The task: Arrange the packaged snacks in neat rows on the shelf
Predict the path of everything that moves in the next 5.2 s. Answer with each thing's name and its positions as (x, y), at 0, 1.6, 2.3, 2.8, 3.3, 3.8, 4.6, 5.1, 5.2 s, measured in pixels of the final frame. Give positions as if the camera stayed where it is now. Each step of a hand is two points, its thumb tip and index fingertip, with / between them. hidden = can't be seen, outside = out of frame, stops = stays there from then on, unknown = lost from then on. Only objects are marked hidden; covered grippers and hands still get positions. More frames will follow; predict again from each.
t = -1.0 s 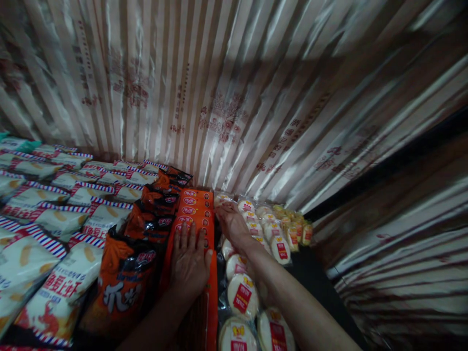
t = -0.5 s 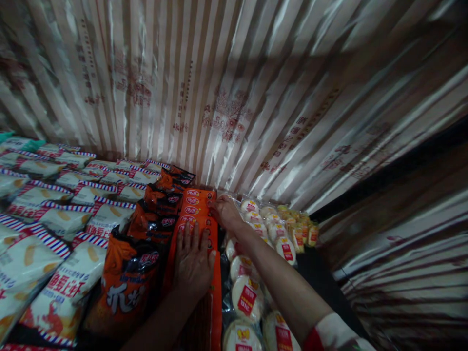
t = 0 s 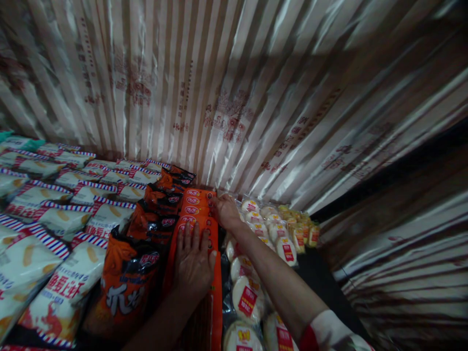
right hand: (213, 209)/(210, 204) (220, 219)/(211, 218) (218, 220)/(210, 219) (214, 218)/(210, 217) (214, 218)/(212, 217) stops

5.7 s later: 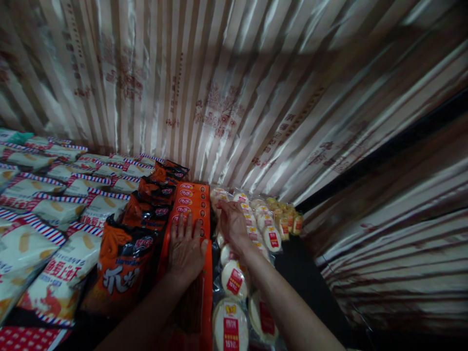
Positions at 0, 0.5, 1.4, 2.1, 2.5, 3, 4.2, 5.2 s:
right hand: (224, 211)/(215, 208) (223, 235)/(213, 231) (223, 219)/(216, 216) (222, 198)/(212, 203) (217, 195)/(208, 201) (217, 195)/(208, 198) (218, 195)/(209, 198) (212, 203)/(209, 200)

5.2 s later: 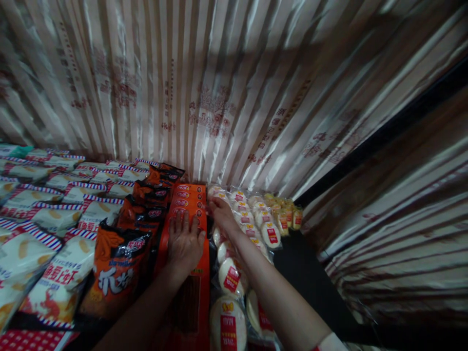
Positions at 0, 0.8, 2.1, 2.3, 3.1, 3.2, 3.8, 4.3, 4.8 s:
left hand: (201, 230)/(196, 217) (200, 231)/(196, 217) (199, 243)/(194, 226) stops
right hand: (207, 202)/(204, 199) (212, 219)/(207, 216) (202, 218)/(196, 216) (204, 218)/(200, 216) (206, 219)/(205, 215) (206, 218)/(205, 215) (206, 217)/(205, 216) (207, 217)/(206, 216) (218, 219)/(209, 215)

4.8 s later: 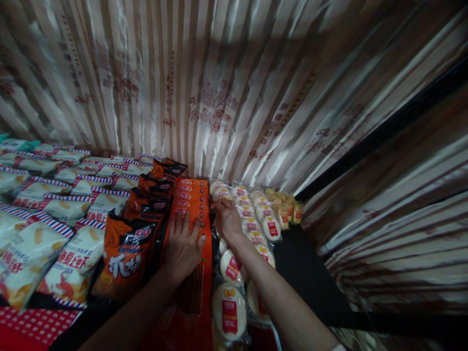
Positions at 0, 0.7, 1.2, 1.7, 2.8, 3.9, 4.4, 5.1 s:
left hand: (202, 234)/(200, 219) (203, 235)/(200, 219) (203, 234)/(200, 219) (202, 234)/(200, 219) (203, 234)/(199, 219) (207, 244)/(203, 228) (206, 244)/(203, 229) (205, 239)/(203, 222)
right hand: (220, 212)/(211, 209) (214, 221)/(209, 215) (212, 219)/(207, 215) (214, 220)/(206, 217) (210, 221)/(207, 220) (209, 218)/(208, 219) (209, 218)/(205, 218) (210, 217)/(203, 218)

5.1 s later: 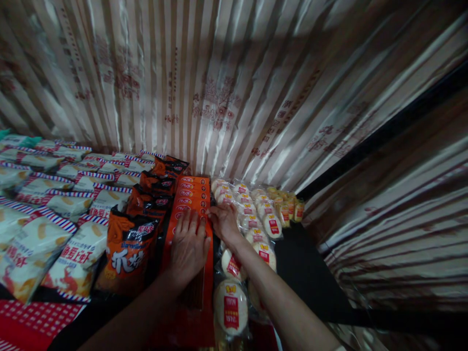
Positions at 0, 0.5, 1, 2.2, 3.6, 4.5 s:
right hand: (211, 215)/(205, 215) (210, 215)/(205, 216) (211, 215)/(208, 216) (219, 226)/(208, 213) (218, 225)/(205, 218) (215, 223)/(204, 211)

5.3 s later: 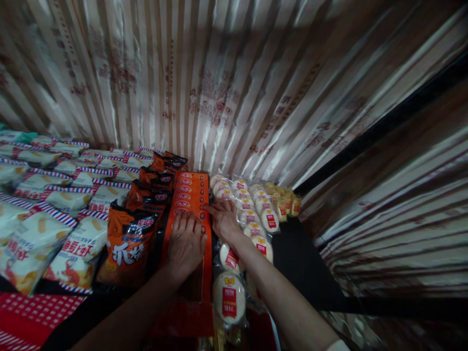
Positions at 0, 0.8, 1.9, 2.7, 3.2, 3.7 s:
left hand: (203, 233)/(199, 220) (203, 235)/(200, 221) (196, 241)/(193, 225) (193, 232)/(191, 218) (192, 229)/(190, 215) (194, 230)/(195, 222)
right hand: (214, 216)/(202, 207) (214, 216)/(203, 207) (206, 238)/(208, 221) (212, 227)/(210, 228) (212, 224)/(210, 222) (211, 224)/(210, 220)

